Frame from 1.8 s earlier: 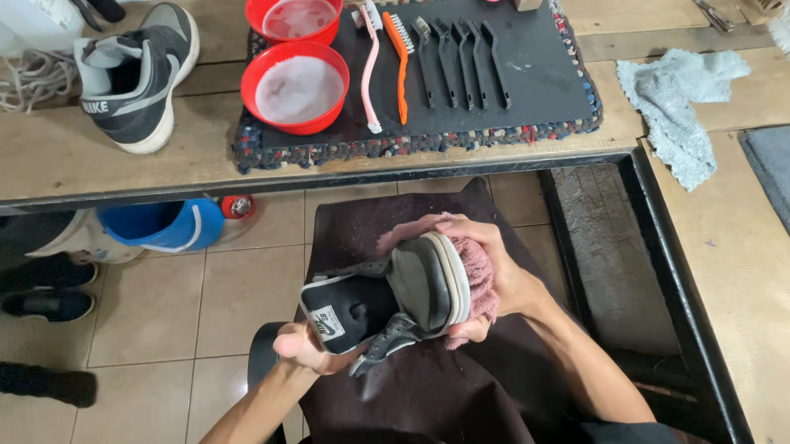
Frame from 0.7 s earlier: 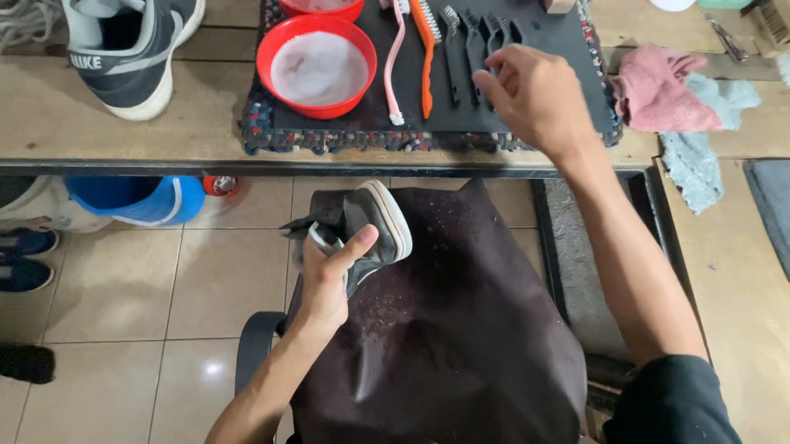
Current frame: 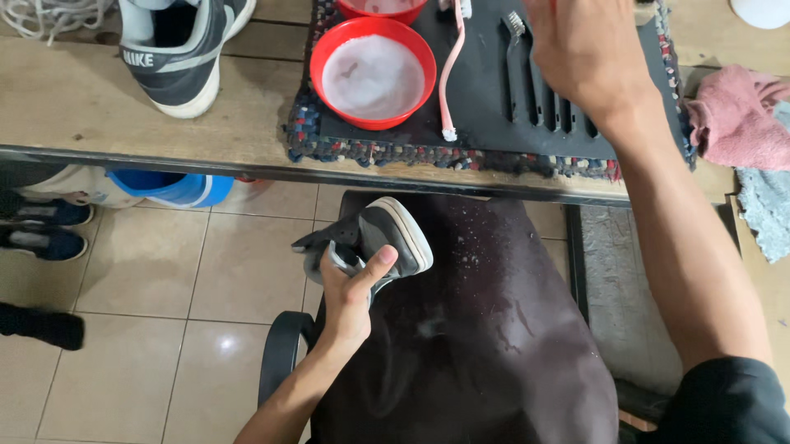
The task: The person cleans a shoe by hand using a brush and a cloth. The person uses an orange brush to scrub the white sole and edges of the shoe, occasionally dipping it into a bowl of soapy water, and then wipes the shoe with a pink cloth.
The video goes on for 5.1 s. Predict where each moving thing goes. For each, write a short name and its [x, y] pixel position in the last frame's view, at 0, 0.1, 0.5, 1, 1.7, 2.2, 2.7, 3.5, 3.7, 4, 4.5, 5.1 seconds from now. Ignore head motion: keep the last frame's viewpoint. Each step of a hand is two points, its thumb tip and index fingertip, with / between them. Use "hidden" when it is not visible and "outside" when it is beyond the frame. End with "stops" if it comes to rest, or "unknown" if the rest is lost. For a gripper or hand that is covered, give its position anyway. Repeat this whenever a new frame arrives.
grey and black Nike sneaker: [375, 243] [372, 241] [369, 239] [394, 251] [430, 265] [400, 254] [407, 246] [355, 244] [347, 244] [351, 244] [403, 247] [416, 244]
orange brush: [457, 16] [450, 6] [404, 77] [553, 159] [607, 214] [507, 302] [497, 287] [410, 79] [420, 56] [484, 171] [503, 268] [518, 292]
left hand: [388, 251]/[369, 221] [387, 252]/[366, 222] [384, 254]/[365, 223] [423, 255]/[409, 235] [470, 272]/[454, 254] [455, 279]/[404, 238] [471, 262]/[417, 227] [400, 257]/[368, 230] [393, 249]/[364, 229] [410, 250]/[366, 223] [470, 255]/[416, 214] [479, 253]/[425, 226]

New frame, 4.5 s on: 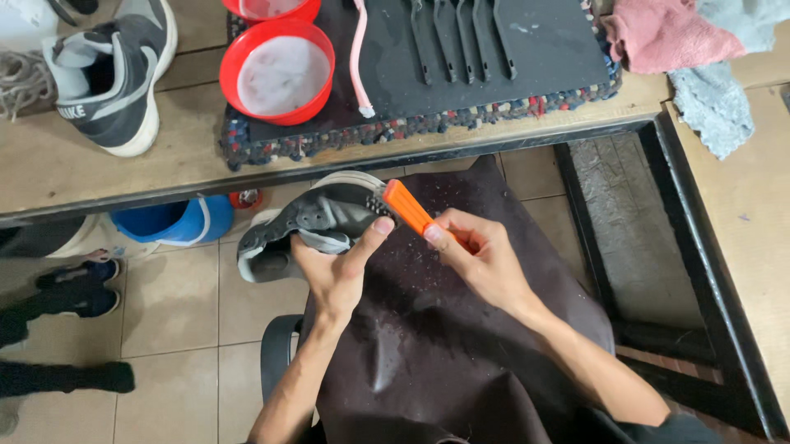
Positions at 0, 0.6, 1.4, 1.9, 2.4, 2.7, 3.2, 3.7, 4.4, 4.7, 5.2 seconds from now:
grey and black Nike sneaker: [318, 218] [323, 212] [366, 227] [357, 230] [358, 228] [346, 231] [339, 242] [337, 246] [328, 246] [342, 246] [329, 246]
orange brush: [420, 218] [454, 240] [510, 228] [500, 219] [525, 213] [518, 205] [496, 212] [490, 217] [453, 216] [439, 288] [448, 249]
left hand: [380, 212]/[329, 187] [380, 206]/[335, 195] [423, 235]/[410, 226] [414, 234]/[401, 221] [418, 245]/[395, 228] [416, 266]/[397, 248] [416, 290]/[391, 266] [407, 297]/[380, 263] [372, 273]/[337, 229] [392, 271]/[358, 234] [391, 263]/[355, 234]
right hand: [429, 232]/[428, 246] [452, 241]/[453, 250] [463, 206]/[498, 228] [464, 196]/[496, 215] [482, 184]/[515, 220] [490, 173]/[526, 211] [478, 175]/[513, 212] [478, 178]/[509, 216] [456, 194]/[471, 201] [438, 266]/[455, 261] [450, 253]/[464, 232]

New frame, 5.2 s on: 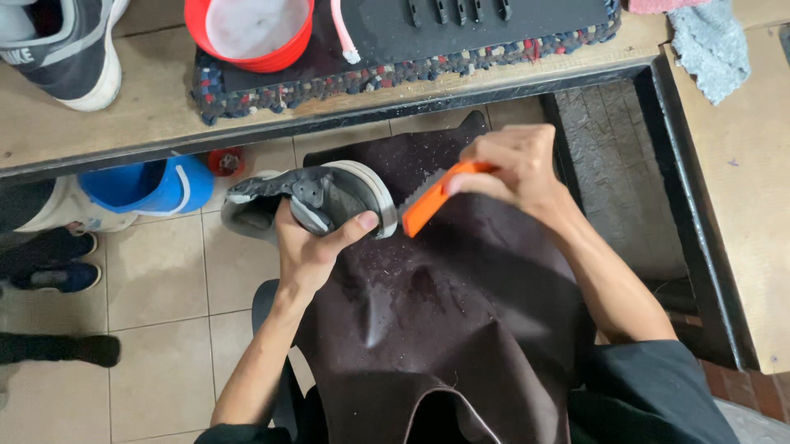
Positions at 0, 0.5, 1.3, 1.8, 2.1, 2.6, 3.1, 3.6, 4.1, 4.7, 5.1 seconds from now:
grey and black Nike sneaker: [318, 197] [328, 201] [328, 207] [325, 214] [322, 219] [299, 201] [287, 184] [318, 158] [307, 174] [277, 191] [287, 201]
pink cloth: [664, 5] [664, 5] [664, 5] [664, 5] [664, 5] [664, 5] outside [512, 27] [371, 154] [339, 190] [398, 180]
orange brush: [447, 187] [445, 197] [446, 222] [452, 166] [455, 132] outside outside stops
left hand: [384, 213]/[345, 186] [391, 221]/[356, 196] [391, 234]/[355, 199] [379, 249]/[351, 205] [372, 256]/[341, 210] [324, 214]/[310, 192] [285, 178]/[275, 166] [344, 148]/[324, 136] [373, 178]/[350, 161] [310, 185]/[306, 173] [331, 202]/[289, 181]
right hand: [446, 199]/[460, 179] [444, 212]/[461, 194] [446, 218]/[462, 195] [447, 189]/[460, 173] [448, 130]/[466, 130] outside outside [531, 52]/[524, 40] [380, 183]/[379, 123] [360, 223]/[334, 188] [408, 207]/[406, 144]

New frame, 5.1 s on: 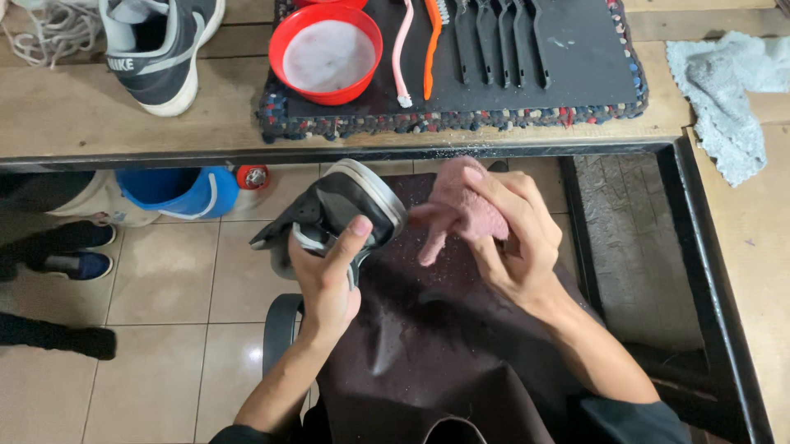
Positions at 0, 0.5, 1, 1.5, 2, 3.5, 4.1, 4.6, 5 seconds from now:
grey and black Nike sneaker: [339, 216] [328, 221] [365, 235] [375, 257] [363, 245] [336, 224] [330, 219] [322, 212] [360, 196]
pink cloth: [459, 207] [421, 242] [442, 242] [459, 260] [537, 171] [689, 84] stops
orange brush: [433, 43] [433, 43] [433, 43] [433, 43] [433, 43] outside [353, 33] [439, 121] [540, 224]
left hand: [380, 222]/[341, 199] [366, 238]/[326, 216] [429, 279]/[382, 230] [348, 267]/[383, 239] [392, 274]/[371, 239] [383, 239]/[354, 228] [361, 225]/[330, 215] [366, 222]/[345, 211] [439, 257]/[380, 245]
right hand: [454, 234]/[460, 179] [436, 244]/[428, 223] [450, 285]/[457, 237] [462, 259]/[462, 227] [587, 158]/[614, 122] outside [372, 12]/[388, 0] unknown

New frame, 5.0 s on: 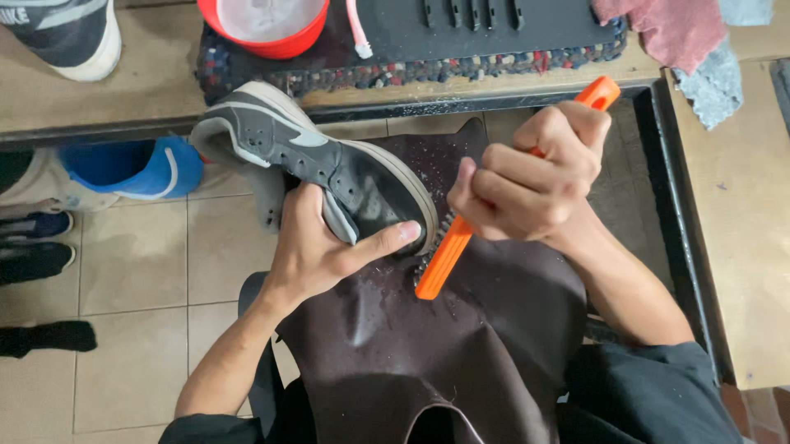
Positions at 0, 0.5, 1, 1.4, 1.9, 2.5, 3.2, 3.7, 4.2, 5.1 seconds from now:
grey and black Nike sneaker: [315, 166] [360, 137] [370, 125] [361, 117] [373, 118] [387, 141] [396, 148] [383, 148] [379, 156] [128, 122]
orange brush: [512, 187] [547, 237] [588, 159] [543, 247] [540, 188] [497, 230] [545, 199] [550, 178] [524, 171] outside
left hand: [407, 229]/[344, 220] [449, 245]/[388, 222] [450, 241]/[430, 205] [448, 252]/[419, 213] [428, 252]/[424, 191] [440, 239]/[444, 183] [434, 200]/[404, 220] [417, 197]/[386, 216] [410, 210]/[401, 204] [171, 171]/[116, 125]
right hand: [494, 146]/[511, 185] [529, 191]/[553, 227] [566, 135]/[566, 179] [527, 196]/[541, 229] [513, 119]/[497, 155] [450, 202]/[407, 194] [518, 167]/[537, 211] [527, 161]/[533, 198] [513, 134]/[525, 175] outside

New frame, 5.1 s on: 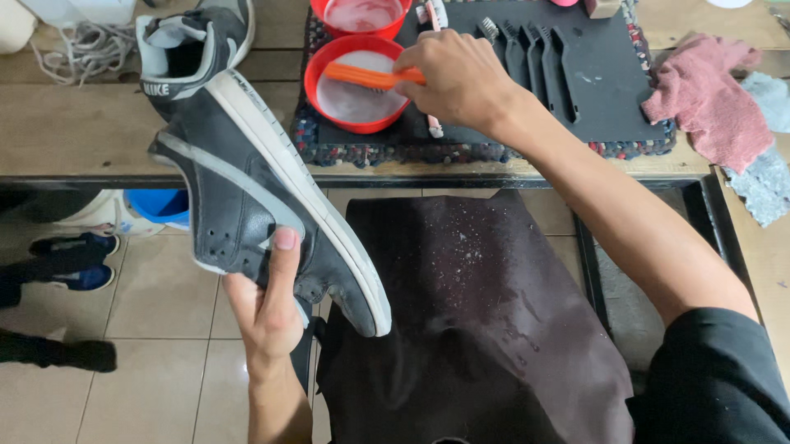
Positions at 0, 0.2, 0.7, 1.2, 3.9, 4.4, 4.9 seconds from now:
grey and black Nike sneaker: [265, 197] [278, 203] [399, 226] [433, 239] [381, 233] [429, 258] [440, 269]
orange brush: [389, 79] [401, 51] [512, 263] [519, 313] [508, 114] [539, 255] [544, 262]
left hand: [291, 240]/[254, 199] [304, 240]/[252, 196] [416, 253]/[416, 229] [438, 272]/[435, 239] [383, 261]/[385, 245] [432, 276]/[422, 229] [447, 283]/[434, 215]
right hand: [400, 82]/[399, 72] [429, 71]/[421, 49] [484, 217]/[515, 256] [500, 267]/[517, 293] [502, 64]/[544, 100] [525, 217]/[537, 257] [534, 220]/[546, 257]

